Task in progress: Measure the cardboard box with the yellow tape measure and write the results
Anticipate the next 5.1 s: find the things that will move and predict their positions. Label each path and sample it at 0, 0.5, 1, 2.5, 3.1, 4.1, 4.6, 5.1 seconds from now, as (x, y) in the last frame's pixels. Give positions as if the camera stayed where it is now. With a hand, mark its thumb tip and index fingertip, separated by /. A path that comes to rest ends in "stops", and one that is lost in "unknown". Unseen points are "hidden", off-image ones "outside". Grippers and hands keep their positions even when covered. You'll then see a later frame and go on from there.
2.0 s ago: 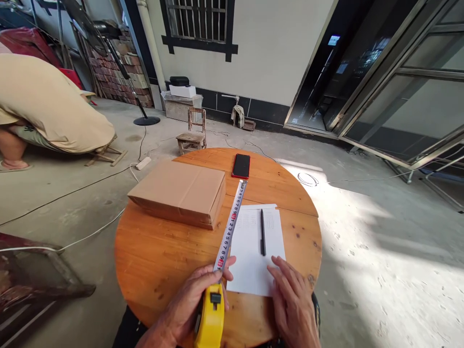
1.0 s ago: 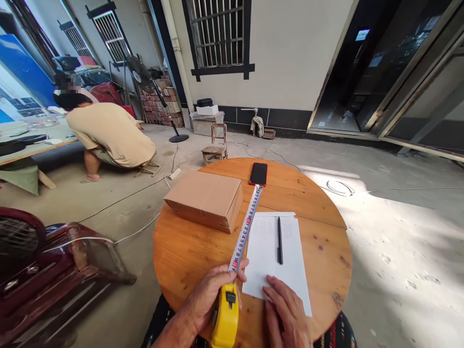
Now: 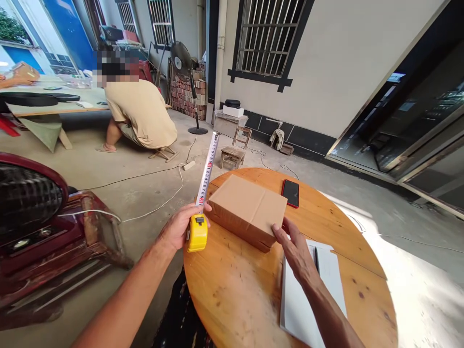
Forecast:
yellow tape measure: (197, 233) (153, 268) (167, 284) outside (171, 214) (175, 204) (156, 261) (155, 297)
brown cardboard box: (246, 211) (253, 240) (253, 216) (255, 228) (255, 228) (246, 221) (250, 232) (237, 238)
left hand: (206, 206)/(210, 208) (185, 221)/(191, 222) (194, 235)/(198, 241) (225, 291)/(225, 312) (208, 213)/(202, 224) (207, 208)/(198, 217) (194, 228)/(200, 228) (178, 255)/(186, 251)
right hand: (276, 224)/(276, 214) (306, 240)/(308, 217) (290, 240)/(291, 217) (291, 250)/(293, 226) (302, 262)/(297, 241) (285, 233)/(279, 220) (292, 262)/(294, 240) unknown

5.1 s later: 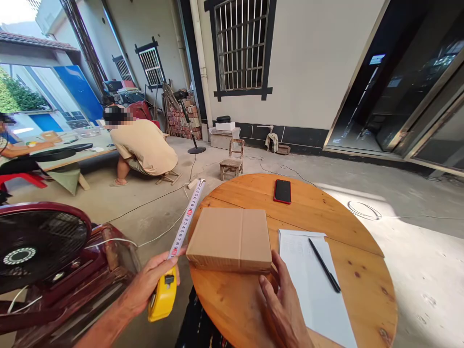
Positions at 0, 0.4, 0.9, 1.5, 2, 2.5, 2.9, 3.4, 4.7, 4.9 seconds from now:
yellow tape measure: (164, 294) (176, 344) outside outside (169, 297) (191, 231) (201, 202) (264, 335) (280, 339) (284, 346)
brown cardboard box: (231, 239) (230, 242) (230, 242) (230, 242) (233, 240) (234, 208) (234, 201) stops
black pen: (324, 265) (324, 265) (324, 265) (324, 265) (324, 265) (324, 265) (323, 263) (321, 261) (321, 276) (319, 276)
left hand: (178, 258)/(187, 256) (200, 299)/(208, 306) (218, 304)/(223, 306) (197, 289)/(205, 289) (180, 255)/(186, 247) (195, 208)/(201, 201) (205, 187)/(209, 183) (272, 286)/(279, 286) (283, 292)/(286, 289) (282, 295)/(287, 293)

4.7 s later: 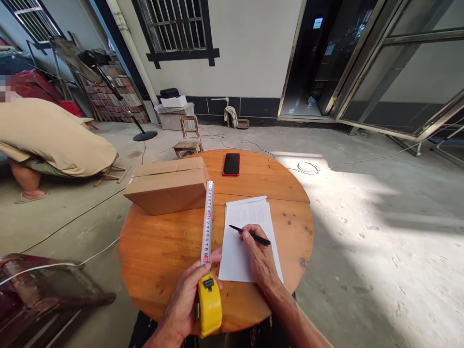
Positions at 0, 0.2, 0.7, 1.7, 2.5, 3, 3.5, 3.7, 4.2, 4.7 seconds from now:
yellow tape measure: (209, 304) (212, 310) (211, 304) (212, 288) (210, 280) stops
black pen: (250, 235) (249, 235) (255, 235) (252, 225) stops
left hand: (215, 262)/(221, 256) (214, 264)/(222, 260) (213, 257)/(224, 253) (216, 250)/(227, 248) (215, 246)/(227, 240) (216, 246)/(226, 240) (216, 245)/(227, 242) stops
right hand: (247, 230)/(244, 233) (247, 232)/(245, 233) (252, 232)/(248, 229) (236, 222)/(237, 227) (234, 225)/(231, 227) stops

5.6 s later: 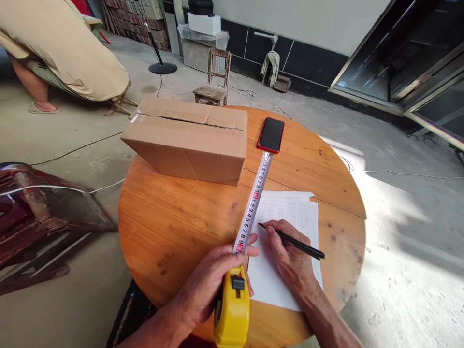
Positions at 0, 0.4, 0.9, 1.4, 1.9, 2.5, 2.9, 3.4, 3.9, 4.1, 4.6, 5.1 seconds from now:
black pen: (291, 240) (291, 239) (297, 240) (295, 239) (294, 239) (297, 239) stops

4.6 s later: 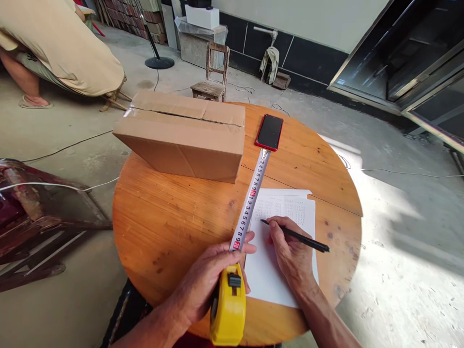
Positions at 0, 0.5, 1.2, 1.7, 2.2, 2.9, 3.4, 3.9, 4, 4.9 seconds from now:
yellow tape measure: (229, 304) (229, 303) (236, 311) (239, 321) (237, 317) (235, 314) (179, 340) (89, 316) (82, 318) outside
brown cardboard box: (184, 137) (184, 137) (184, 137) (184, 137) (184, 137) (184, 137) (184, 137) (184, 137) (184, 137) (180, 188)
black pen: (295, 236) (296, 236) (336, 244) (341, 254) (292, 241) stops
left hand: (242, 250)/(255, 247) (242, 250)/(256, 248) (249, 260)/(262, 258) (257, 273)/(265, 267) (254, 274)/(263, 270) (250, 271)/(261, 264) (199, 276)/(220, 262) (90, 253)/(137, 226) (85, 257)/(133, 230) outside/(29, 340)
right hand: (272, 223)/(267, 225) (272, 224)/(267, 226) (303, 216)/(292, 210) (302, 221)/(292, 209) (300, 228)/(283, 208) (311, 228)/(296, 211) (304, 222)/(294, 205) (213, 153)/(237, 116) (193, 150)/(220, 96) (225, 185)/(192, 134)

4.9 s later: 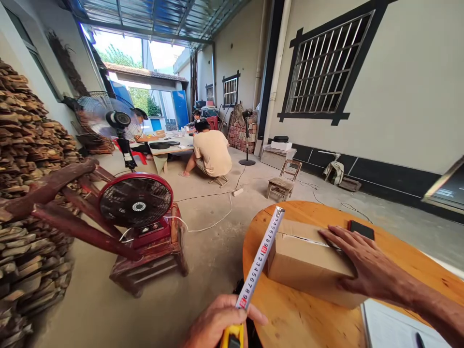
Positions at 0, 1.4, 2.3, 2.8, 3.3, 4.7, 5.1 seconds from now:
yellow tape measure: (233, 337) (232, 290) (252, 240) (263, 231) (260, 231) (243, 242) (233, 279)
brown cardboard box: (313, 263) (324, 265) stops
left hand: (244, 307)/(256, 319) (266, 268)/(266, 278) (283, 246)/(279, 256) (290, 243)/(280, 249) (290, 242)/(277, 248) (274, 232)/(268, 246) (264, 251)/(262, 272)
right hand: (341, 275)/(322, 232) outside/(401, 298) (376, 300)/(372, 267) (383, 280)/(366, 259) (371, 262)/(354, 255) (361, 289)/(360, 243) (349, 280)/(333, 230)

